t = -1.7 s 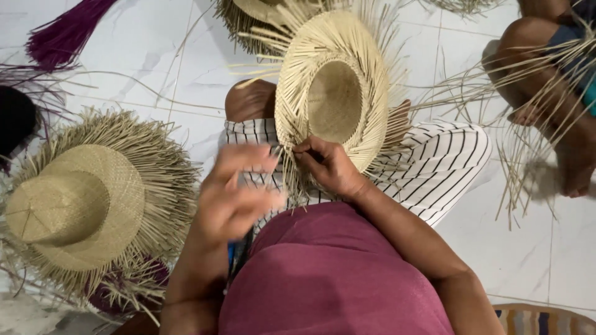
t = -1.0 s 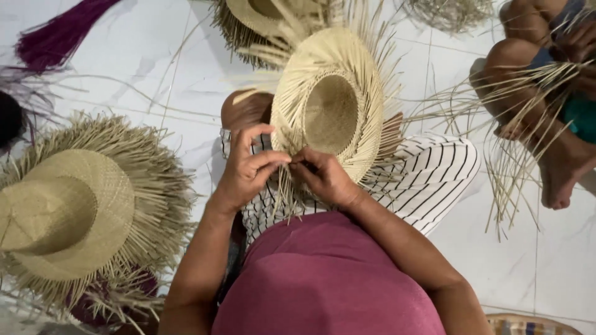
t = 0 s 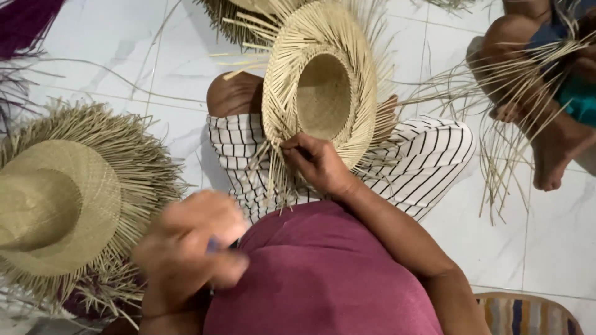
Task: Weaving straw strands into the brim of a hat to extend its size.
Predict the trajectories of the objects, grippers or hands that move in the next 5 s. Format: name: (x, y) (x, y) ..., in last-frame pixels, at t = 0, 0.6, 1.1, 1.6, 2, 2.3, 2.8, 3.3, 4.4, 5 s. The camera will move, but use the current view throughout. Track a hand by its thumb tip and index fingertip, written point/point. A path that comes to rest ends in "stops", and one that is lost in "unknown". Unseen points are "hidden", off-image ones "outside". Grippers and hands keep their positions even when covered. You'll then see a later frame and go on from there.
left hand: (242, 257)/(228, 253) (267, 155)/(277, 154) (279, 185)/(283, 183) (263, 161)/(265, 156) (268, 159)/(270, 152) (266, 151)/(266, 150) (274, 151)/(272, 148) (270, 148)/(267, 147) (269, 143)/(256, 135) (262, 142)/(268, 149)

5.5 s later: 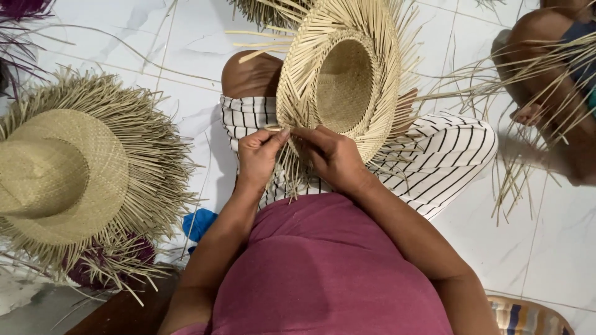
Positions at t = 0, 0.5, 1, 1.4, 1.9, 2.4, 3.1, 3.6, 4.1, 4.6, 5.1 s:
left hand: (287, 130)/(287, 135) (280, 126)/(280, 131) (275, 124)/(275, 127) (278, 129)/(277, 127) (280, 134)/(279, 132) (284, 133)/(279, 129) (289, 136)/(282, 131) (287, 144)/(292, 137) (285, 142)/(292, 138) (289, 142)/(292, 137) (285, 234)/(293, 237)
right hand: (309, 147)/(293, 132) (315, 156)/(293, 136) (318, 159)/(295, 140) (323, 155)/(300, 140) (312, 153)/(291, 142) (314, 151)/(296, 142) (317, 154)/(298, 144) (320, 152)/(301, 146) (320, 153)/(305, 149) (315, 154)/(304, 148) (314, 147)/(309, 142)

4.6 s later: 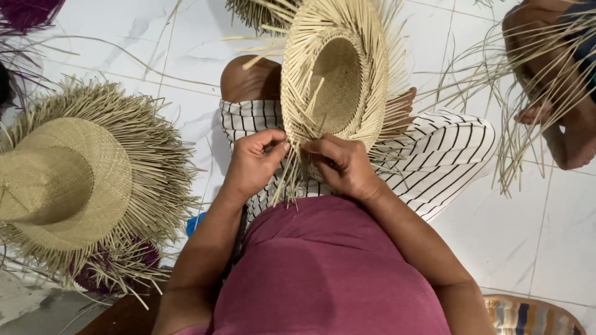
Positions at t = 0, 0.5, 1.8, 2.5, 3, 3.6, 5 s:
left hand: (287, 144)/(291, 139) (282, 232)/(290, 235) (292, 141)/(288, 137) (297, 138)/(282, 127) (279, 132)/(276, 135) (297, 130)/(297, 136) (286, 132)/(283, 133)
right hand: (314, 155)/(302, 149) (313, 148)/(307, 143) (315, 152)/(309, 147) (311, 156)/(306, 148) (314, 151)/(304, 139) (315, 148)/(300, 139) (330, 157)/(310, 144)

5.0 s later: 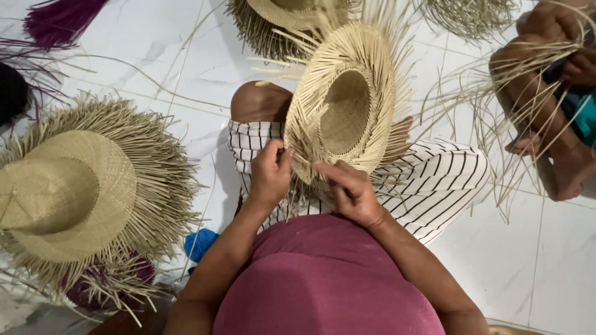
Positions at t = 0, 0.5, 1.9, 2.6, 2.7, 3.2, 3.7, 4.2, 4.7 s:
unfinished pale straw hat with loose strands: (341, 110) (335, 108) (338, 121) (338, 123) (340, 124) (340, 126) (340, 125) (342, 120) (346, 118)
left hand: (290, 150)/(287, 151) (266, 145)/(271, 155) (260, 133)/(265, 145) (264, 123)/(267, 136) (263, 122)/(264, 137) (267, 115)/(269, 121) (273, 99)/(273, 105) (280, 154)/(279, 153) (289, 153)/(289, 139)
right hand: (333, 176)/(314, 163) (330, 165)/(326, 149) (336, 181)/(336, 179) (335, 180)/(336, 178) (335, 180)/(336, 178) (335, 181)/(335, 177) (335, 179)/(336, 177) (341, 169)/(340, 161) (316, 170)/(301, 155)

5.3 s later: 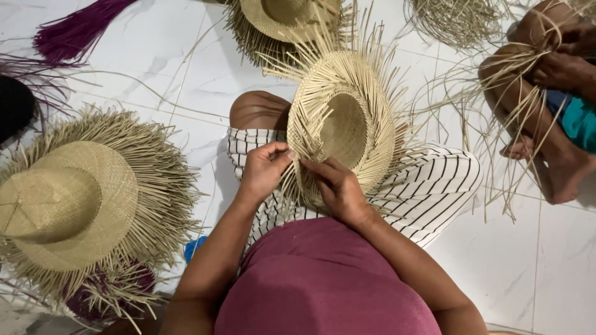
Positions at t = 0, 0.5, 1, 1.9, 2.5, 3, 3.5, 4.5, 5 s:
left hand: (292, 154)/(291, 148) (298, 158)/(296, 152) (292, 162)/(299, 152) (300, 163)/(305, 153) (285, 159)/(300, 154) (296, 163)/(306, 160) (302, 216)/(310, 221) (296, 197)/(304, 202) (292, 163)/(304, 165)
right hand: (317, 178)/(303, 163) (318, 176)/(309, 168) (321, 175)/(306, 170) (319, 174)/(311, 165) (320, 170)/(316, 166) (318, 170)/(314, 165) (318, 170)/(311, 163) stops

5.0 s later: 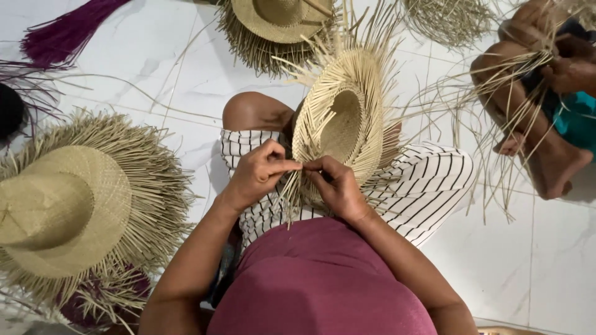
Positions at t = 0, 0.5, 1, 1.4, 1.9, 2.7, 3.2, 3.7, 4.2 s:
left hand: (287, 163)/(299, 166) (293, 174)/(297, 173) (297, 181)/(307, 183) (283, 170)/(297, 173) (287, 169)/(293, 169) (275, 167)/(285, 169) (282, 168)/(287, 170) (264, 193)/(265, 196) (280, 160)/(287, 159)
right hand: (309, 173)/(304, 165) (307, 174)/(302, 168) (309, 174)/(303, 167) (307, 175)/(301, 168) (298, 168)/(293, 162) (294, 165)/(289, 160) (294, 164)/(288, 159) (298, 166)/(293, 162) (302, 167)/(299, 162)

